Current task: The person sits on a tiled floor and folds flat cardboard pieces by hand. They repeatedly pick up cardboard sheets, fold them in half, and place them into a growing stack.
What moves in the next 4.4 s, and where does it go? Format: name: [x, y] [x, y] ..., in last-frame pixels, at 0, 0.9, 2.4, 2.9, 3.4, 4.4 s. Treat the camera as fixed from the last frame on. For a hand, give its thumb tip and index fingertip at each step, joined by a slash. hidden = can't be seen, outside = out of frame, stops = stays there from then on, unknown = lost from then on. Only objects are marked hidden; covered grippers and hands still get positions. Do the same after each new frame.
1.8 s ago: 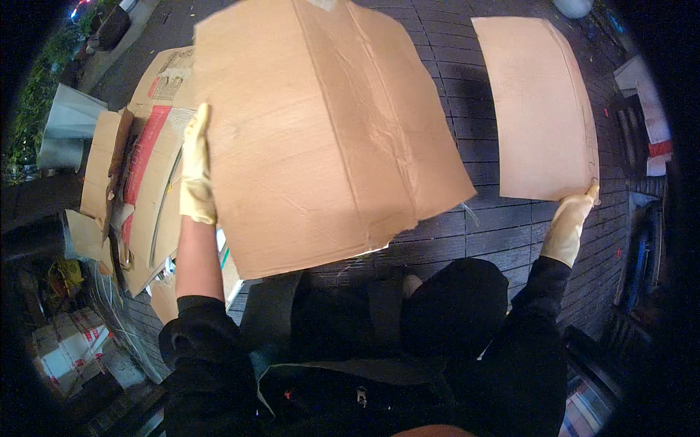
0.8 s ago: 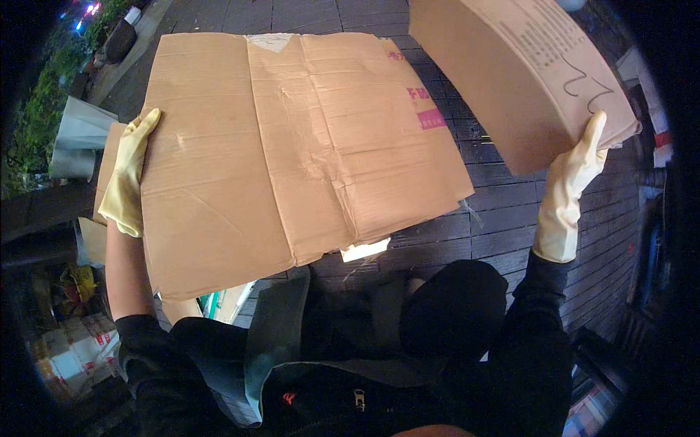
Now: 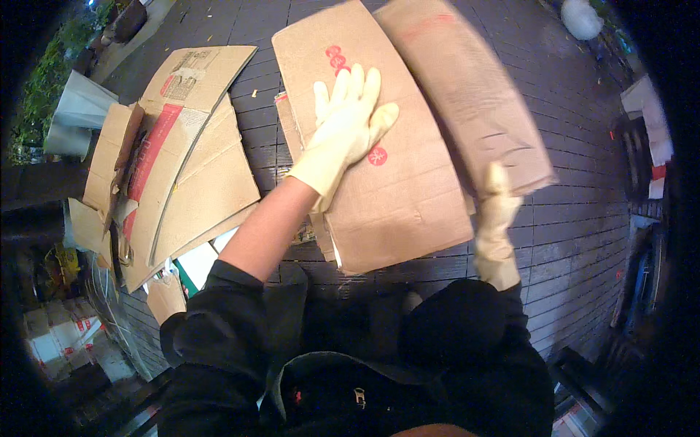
creased cardboard sheet with red stamps: [372, 153] [352, 214] [371, 131] [360, 145] [316, 147] [359, 142]
folded cardboard marked 22: [476, 98] [378, 121] hidden hidden hidden hidden
left hand: [394, 111]/[371, 72] [325, 132]/[310, 137] [350, 100]/[327, 68] [375, 135]/[356, 102] [302, 151]/[253, 155] [340, 151]/[308, 152]
right hand: [506, 161]/[502, 156] [388, 209]/[393, 181] [373, 253]/[382, 248] [410, 126]/[412, 117] [386, 134]/[421, 110] [390, 122]/[401, 80]

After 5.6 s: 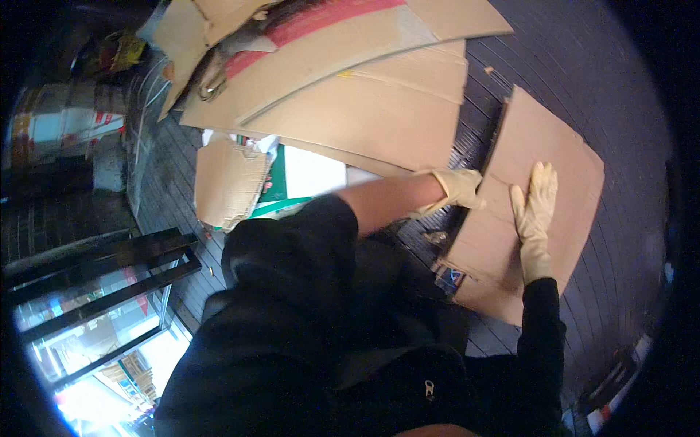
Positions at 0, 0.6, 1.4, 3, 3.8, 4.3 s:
creased cardboard sheet with red stamps: [530, 197] [540, 219] stops
large plain flattened cardboard box: [372, 120] [372, 120] [391, 19] [359, 86] [357, 37] [331, 58]
flattened cardboard box with red stripe: [345, 38] [345, 38] [345, 38] [345, 38] outside hidden
left hand: [486, 204]/[478, 174] [299, 158]/[321, 168] outside [284, 185]/[267, 164] [264, 250]/[271, 246] [234, 145]/[235, 126]
right hand: [516, 187]/[539, 162] [559, 184]/[566, 161] [577, 200]/[590, 182] [392, 172]/[386, 183] [424, 22]/[424, 31] [500, 33]/[507, 12]

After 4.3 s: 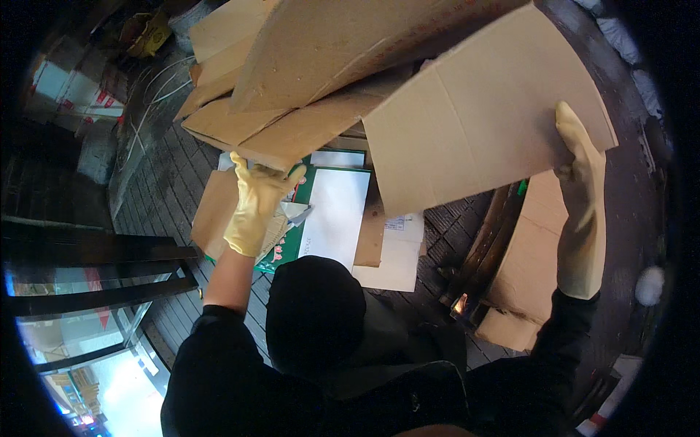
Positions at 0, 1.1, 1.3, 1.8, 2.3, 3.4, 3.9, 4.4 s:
large plain flattened cardboard box: [427, 104] [398, 186] [420, 161] [335, 120] [313, 139] [411, 176] [407, 182] [402, 186]
left hand: [284, 160]/[280, 143] [224, 193]/[238, 175] [202, 151]/[195, 126] [185, 159]/[181, 143] [155, 136]/[156, 130] [415, 205]/[408, 168] [381, 198]/[372, 165] [296, 156]/[288, 151]
right hand: [555, 118]/[554, 103] [648, 210]/[642, 190] [650, 219]/[659, 203] [446, 196]/[427, 217] [415, 260]/[426, 260] [359, 243]/[368, 216] [355, 269]/[357, 250] [363, 278]/[366, 255]

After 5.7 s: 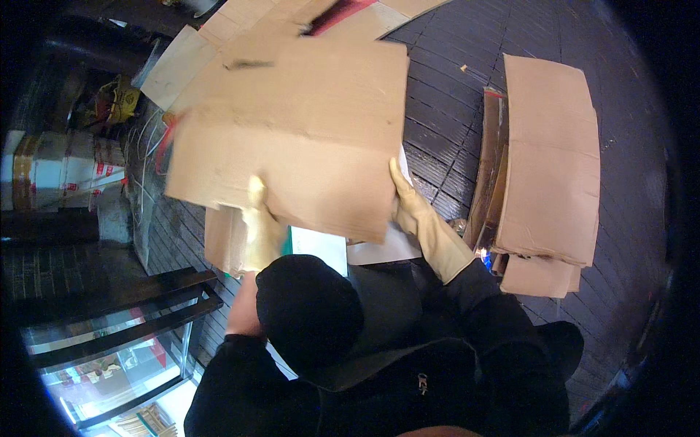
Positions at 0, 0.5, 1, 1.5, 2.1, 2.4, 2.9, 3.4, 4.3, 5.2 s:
large plain flattened cardboard box: [295, 137] [322, 157] [319, 157] [323, 92] [385, 61] stops
torn brown and white cardboard piece: [224, 238] [224, 238] [224, 238] [224, 238] [224, 238] [224, 238] [224, 238] [224, 238] [200, 241] [214, 203]
bunch of green, white and brown flattened cartons: [315, 246] [315, 246] [315, 246] [315, 246] [315, 246] [315, 246] [295, 211] [299, 205] [310, 201] [294, 175]
left hand: [265, 181]/[254, 176] [257, 213]/[258, 205] [241, 199]/[232, 189] [231, 141]/[232, 128] [264, 184]/[269, 181] [262, 273]/[273, 281] [259, 256]/[281, 248] [263, 253]/[285, 247] [261, 262]/[239, 263] [221, 215]/[221, 213]
right hand: [393, 162]/[377, 165] [396, 172]/[398, 169] [412, 161]/[412, 162] [445, 110]/[437, 113] [412, 124]/[432, 115] [396, 184]/[417, 179] [391, 198]/[386, 194] [401, 199]/[416, 181] [344, 172]/[345, 174] [351, 228]/[332, 211]

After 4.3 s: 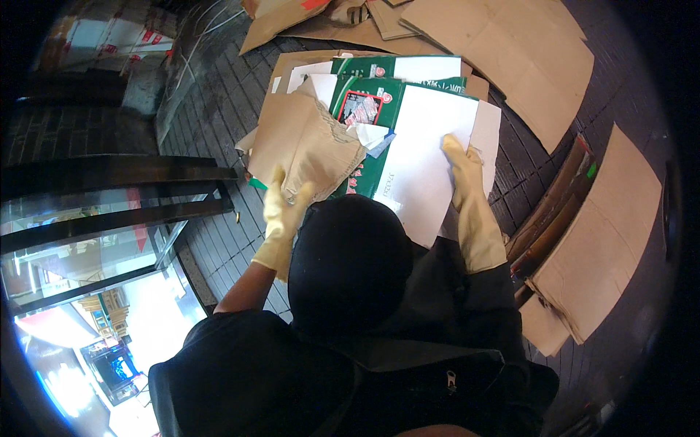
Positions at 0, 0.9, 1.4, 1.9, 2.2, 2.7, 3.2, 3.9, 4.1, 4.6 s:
torn brown and white cardboard piece: [304, 144] [284, 102] [296, 74] [202, 71] [303, 63] [468, 60] [385, 132] [389, 131] [379, 150] [323, 127]
bunch of green, white and brown flattened cartons: [399, 147] [405, 113] [405, 117] [412, 118] [412, 118] [408, 156] [369, 71] [370, 74] [366, 73] [393, 160]
stained brown cardboard sheet: hidden [519, 128] [519, 128] [519, 128] [519, 128] [519, 128] [519, 128] [519, 128] [500, 109] [496, 92]
left hand: [304, 184]/[275, 175] [276, 116]/[277, 114] [277, 121]/[271, 106] [163, 105]/[167, 100] [269, 97]/[253, 90] [355, 103]/[343, 93] [348, 151]/[335, 142] [334, 136]/[333, 133] [322, 161]/[335, 161] [277, 175]/[281, 164]
right hand: [445, 137]/[439, 137] [416, 192]/[408, 167] [442, 139]/[473, 126] [442, 144]/[465, 123] [450, 141]/[468, 125] [508, 84]/[500, 69] [405, 181]/[393, 156] [417, 141]/[444, 112] [461, 127]/[483, 114] [490, 110]/[488, 90]

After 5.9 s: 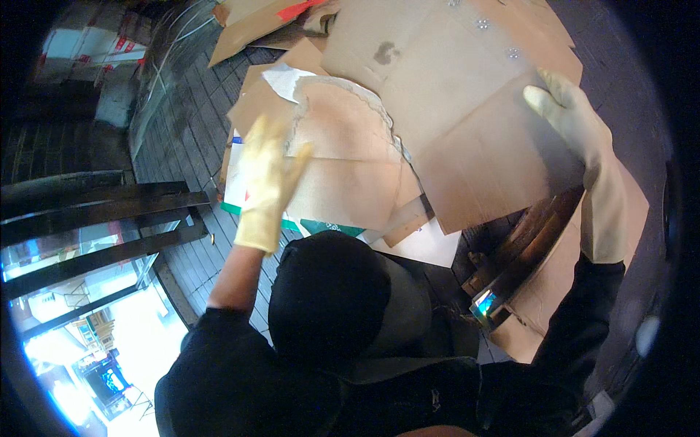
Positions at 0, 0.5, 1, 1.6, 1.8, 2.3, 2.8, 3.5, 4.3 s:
large plain flattened cardboard box: [547, 38] [547, 38] [547, 38] [547, 38] [547, 38] [547, 38] [547, 38] [547, 38] [511, 36]
bunch of green, white and brown flattened cartons: [268, 104] [268, 104] [297, 160] [331, 225] [330, 211] [277, 208] [427, 94] [577, 210] [619, 224]
stained brown cardboard sheet: [459, 104] [427, 101] [399, 101] [340, 133] [344, 119] [349, 151] [372, 137] [620, 126] [661, 219]
left hand: [308, 147]/[283, 122] [375, 143]/[351, 103] [373, 144]/[369, 129] [273, 166]/[280, 172] [303, 152]/[297, 149] [278, 170]/[291, 165] [258, 173]/[262, 152] [397, 55]/[403, 71] outside

